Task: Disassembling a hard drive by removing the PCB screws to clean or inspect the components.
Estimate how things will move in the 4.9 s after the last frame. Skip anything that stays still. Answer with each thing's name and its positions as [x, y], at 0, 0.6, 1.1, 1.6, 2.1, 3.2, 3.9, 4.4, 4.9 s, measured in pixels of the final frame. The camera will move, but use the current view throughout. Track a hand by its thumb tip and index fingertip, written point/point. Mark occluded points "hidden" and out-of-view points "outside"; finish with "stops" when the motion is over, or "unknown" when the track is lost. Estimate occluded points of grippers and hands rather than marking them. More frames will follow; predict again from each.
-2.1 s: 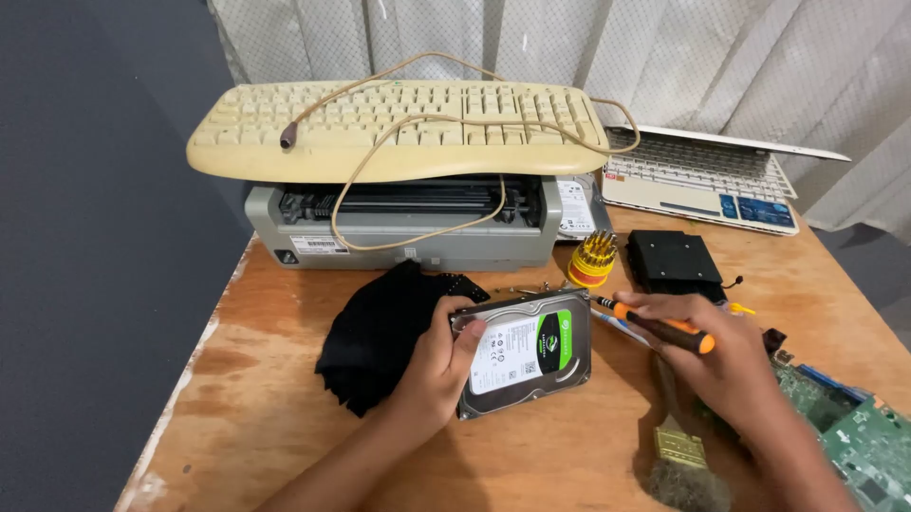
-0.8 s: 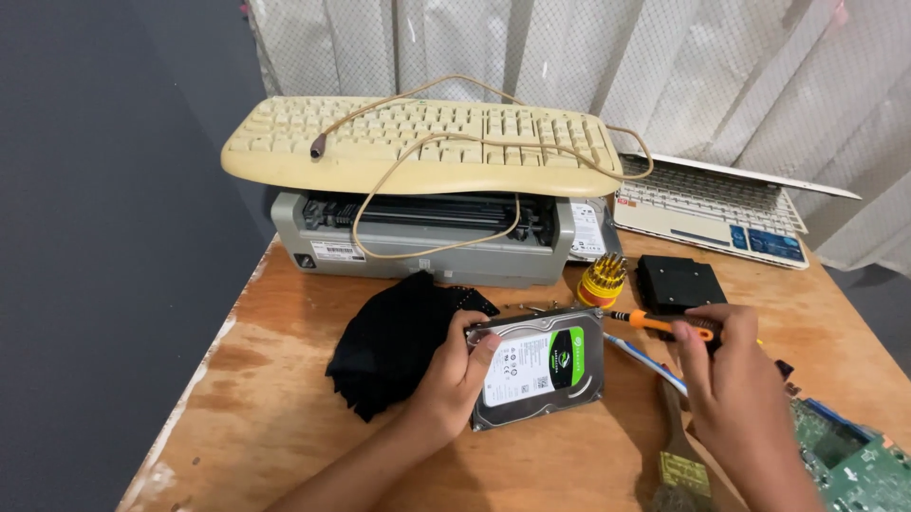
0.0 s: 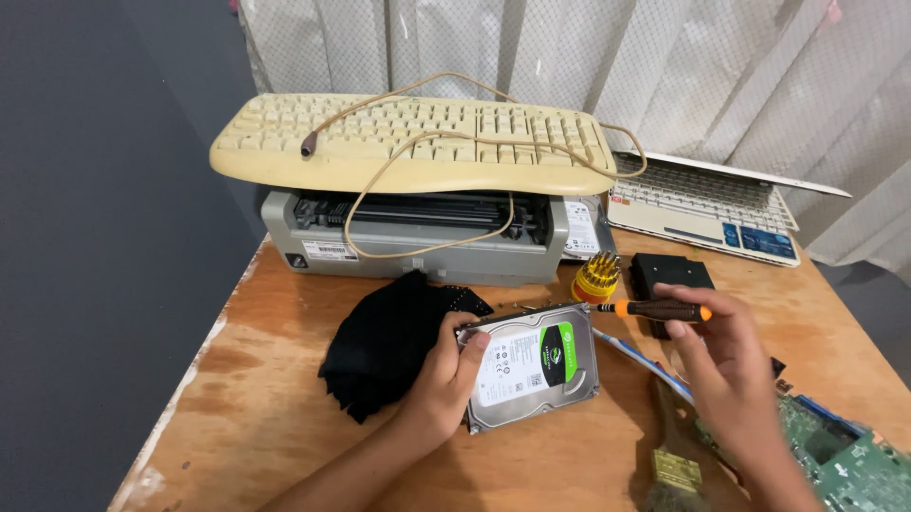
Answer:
hard drive with green and white label: [530, 367] [533, 367] [532, 366] [530, 365] [540, 426] [544, 449] [544, 449] [545, 447] [553, 465]
orange and black screwdriver: [655, 310] [654, 313] [643, 318] [646, 314] [640, 344] [632, 364] [636, 366] [634, 359] [618, 359]
small metal screwdriver bit: [591, 307] [591, 307] [595, 308] [587, 307] [606, 383] [602, 400] [601, 399] [598, 393] [592, 390]
left hand: [479, 336]/[478, 327] [485, 340]/[483, 331] [484, 340]/[482, 330] [480, 339]/[479, 331] [505, 366]/[499, 378] [606, 418]/[602, 351] [630, 393]/[634, 335] [618, 363]/[637, 318] [571, 486]/[569, 391]
right hand: [675, 331]/[679, 296] [673, 335]/[691, 301] [630, 315]/[662, 290] [650, 318]/[679, 303] [650, 349]/[665, 318] [648, 372]/[644, 341] [645, 374]/[638, 349] [638, 360]/[652, 338] [601, 378]/[630, 341]

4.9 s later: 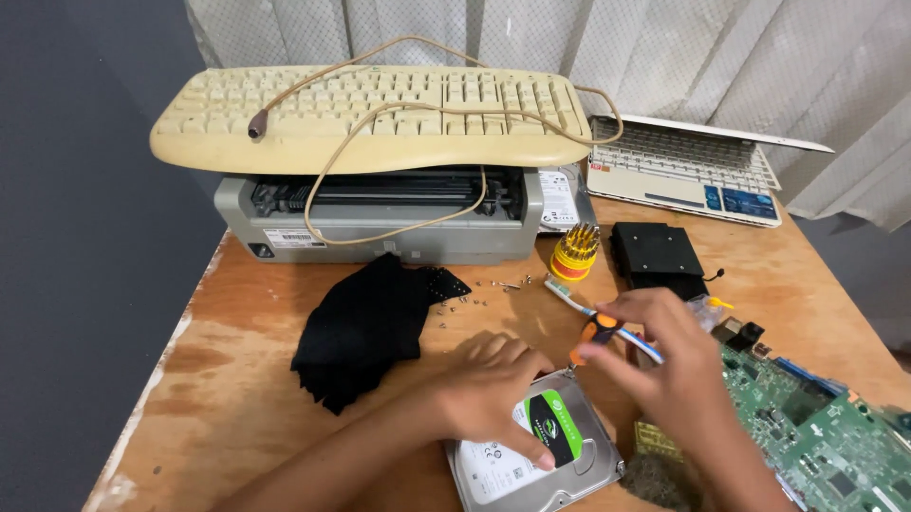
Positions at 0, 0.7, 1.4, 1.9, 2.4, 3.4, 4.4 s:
left hand: [550, 467]/[549, 369] [547, 471]/[551, 373] [548, 470]/[557, 370] [548, 469]/[552, 371] [549, 468]/[552, 372] [548, 467]/[558, 370] [573, 329]/[595, 317]
right hand: [578, 358]/[606, 318] [576, 353]/[606, 305] [587, 347]/[598, 303] [582, 347]/[601, 309] [600, 350]/[594, 312] [613, 347]/[614, 312] [585, 340]/[600, 310]

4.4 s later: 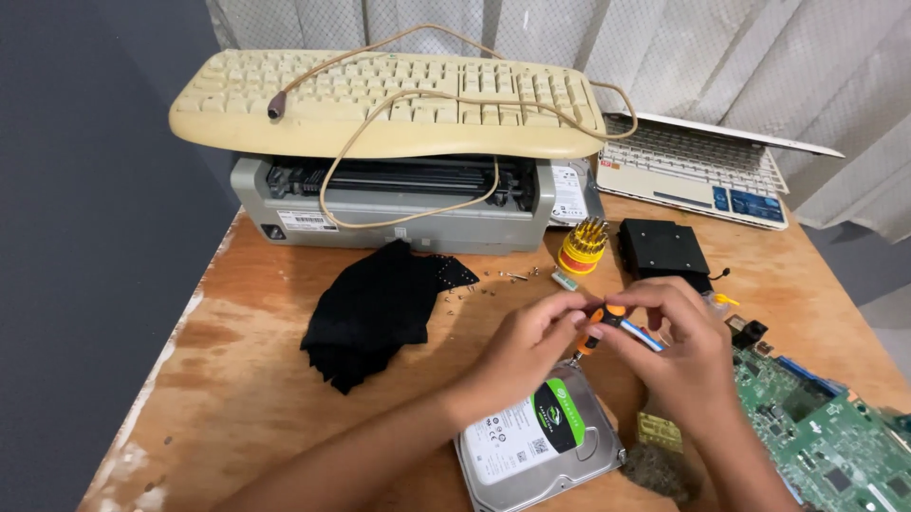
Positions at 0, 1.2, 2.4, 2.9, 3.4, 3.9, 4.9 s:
orange and black screwdriver: [599, 324] [608, 323] [609, 321] [606, 326] [619, 327] [641, 327] [647, 325]
left hand: [581, 317]/[603, 307] [597, 338]/[613, 309] [601, 345]/[610, 325] [606, 350]/[595, 327] [597, 339]/[602, 320] [556, 343]/[576, 301] [582, 327]/[593, 302]
right hand: [593, 328]/[609, 299] [616, 338]/[615, 299] [605, 341]/[611, 302] [610, 344]/[604, 306] [610, 347]/[606, 310] [639, 333]/[625, 311] [614, 330]/[611, 322]

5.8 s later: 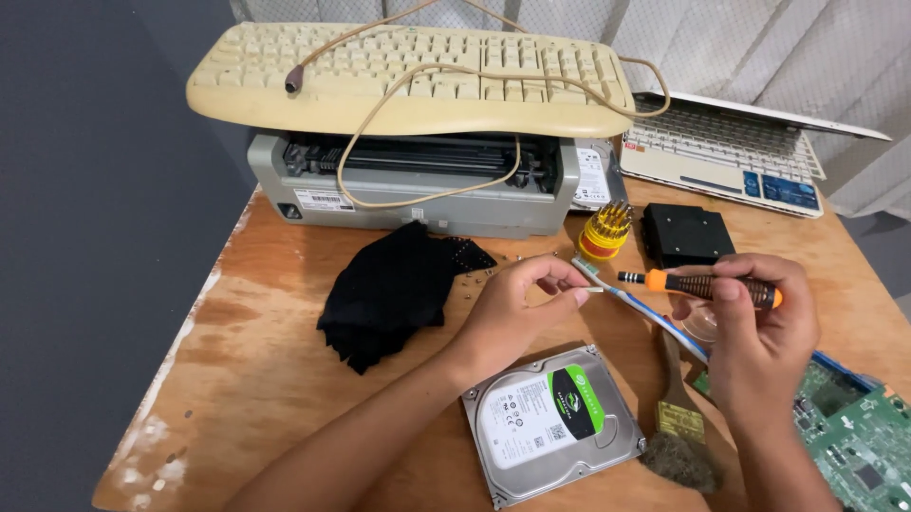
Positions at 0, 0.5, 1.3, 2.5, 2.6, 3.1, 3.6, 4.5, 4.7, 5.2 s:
orange and black screwdriver: [703, 287] [673, 293] [634, 298] [683, 273] [680, 282] [644, 298] [623, 313] [637, 309] stops
small metal screwdriver bit: [592, 290] [589, 291] [563, 279] [610, 307] [621, 327] [603, 344] hidden hidden hidden hidden
left hand: [583, 294]/[585, 290] [586, 295]/[589, 288] [562, 282]/[571, 275] [592, 317]/[593, 268] [584, 324]/[588, 302] [577, 356]/[581, 337] [593, 333]/[616, 316] [618, 335]/[617, 321] [620, 333]/[622, 329] [626, 340]/[614, 313]
right hand: [727, 278]/[729, 274] [697, 281]/[687, 276] [625, 303]/[604, 292] [687, 273]/[701, 252] [679, 287]/[719, 253] [634, 309]/[671, 267] [615, 340]/[636, 293] [631, 334]/[651, 288] [647, 330]/[639, 291] [641, 334]/[642, 295]

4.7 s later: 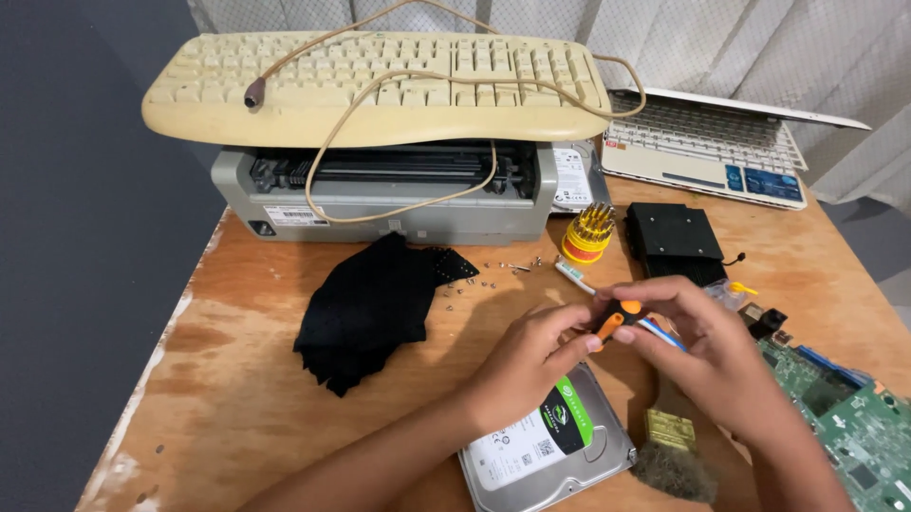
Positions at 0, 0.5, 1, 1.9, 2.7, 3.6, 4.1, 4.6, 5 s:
orange and black screwdriver: [616, 319] [611, 322] [610, 320] [607, 324] [612, 317] [607, 311] [614, 300] [680, 276] [685, 274]
left hand: [598, 343]/[600, 337] [604, 350]/[592, 321] [602, 350]/[583, 326] [601, 350]/[594, 324] [597, 345]/[592, 317] [590, 334]/[610, 319] [589, 335]/[591, 312] [579, 343]/[591, 345] [525, 319]/[535, 325]
right hand: [625, 338]/[615, 299] [620, 342]/[619, 302] [601, 344]/[623, 294] [604, 348]/[614, 302] [615, 337]/[605, 292] [604, 333]/[604, 288] [600, 324]/[609, 292] [659, 297]/[677, 259] [663, 294]/[682, 258]

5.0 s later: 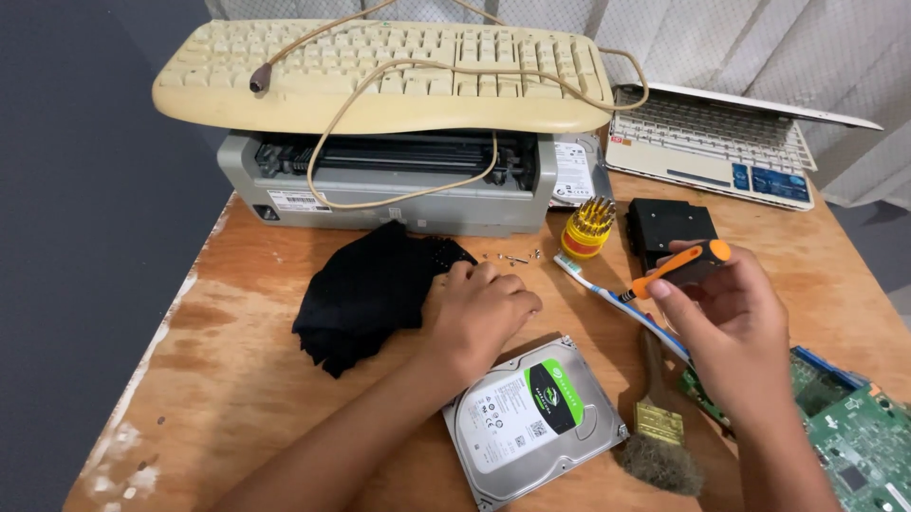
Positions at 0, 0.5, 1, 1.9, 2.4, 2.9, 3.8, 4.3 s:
hard drive with green and white label: [535, 418] [536, 415] [580, 268] [597, 275] [600, 307] [600, 276] [588, 236] [583, 237]
orange and black screwdriver: [679, 269] [692, 273] [693, 278] [682, 305] [716, 335] [717, 371] [727, 296] [732, 303]
left hand: [520, 311]/[530, 317] [541, 509]/[534, 349] [574, 333]/[540, 220] [588, 322]/[555, 244] [559, 302]/[523, 251] [522, 246]/[577, 219] [530, 273]/[529, 188] [520, 269]/[517, 189]
right hand: [656, 289]/[676, 253] [677, 280]/[678, 267] [641, 304]/[657, 270] [621, 305]/[643, 268] [615, 332]/[675, 324] [633, 335]/[648, 353] [650, 305]/[698, 293] [652, 312]/[709, 300]

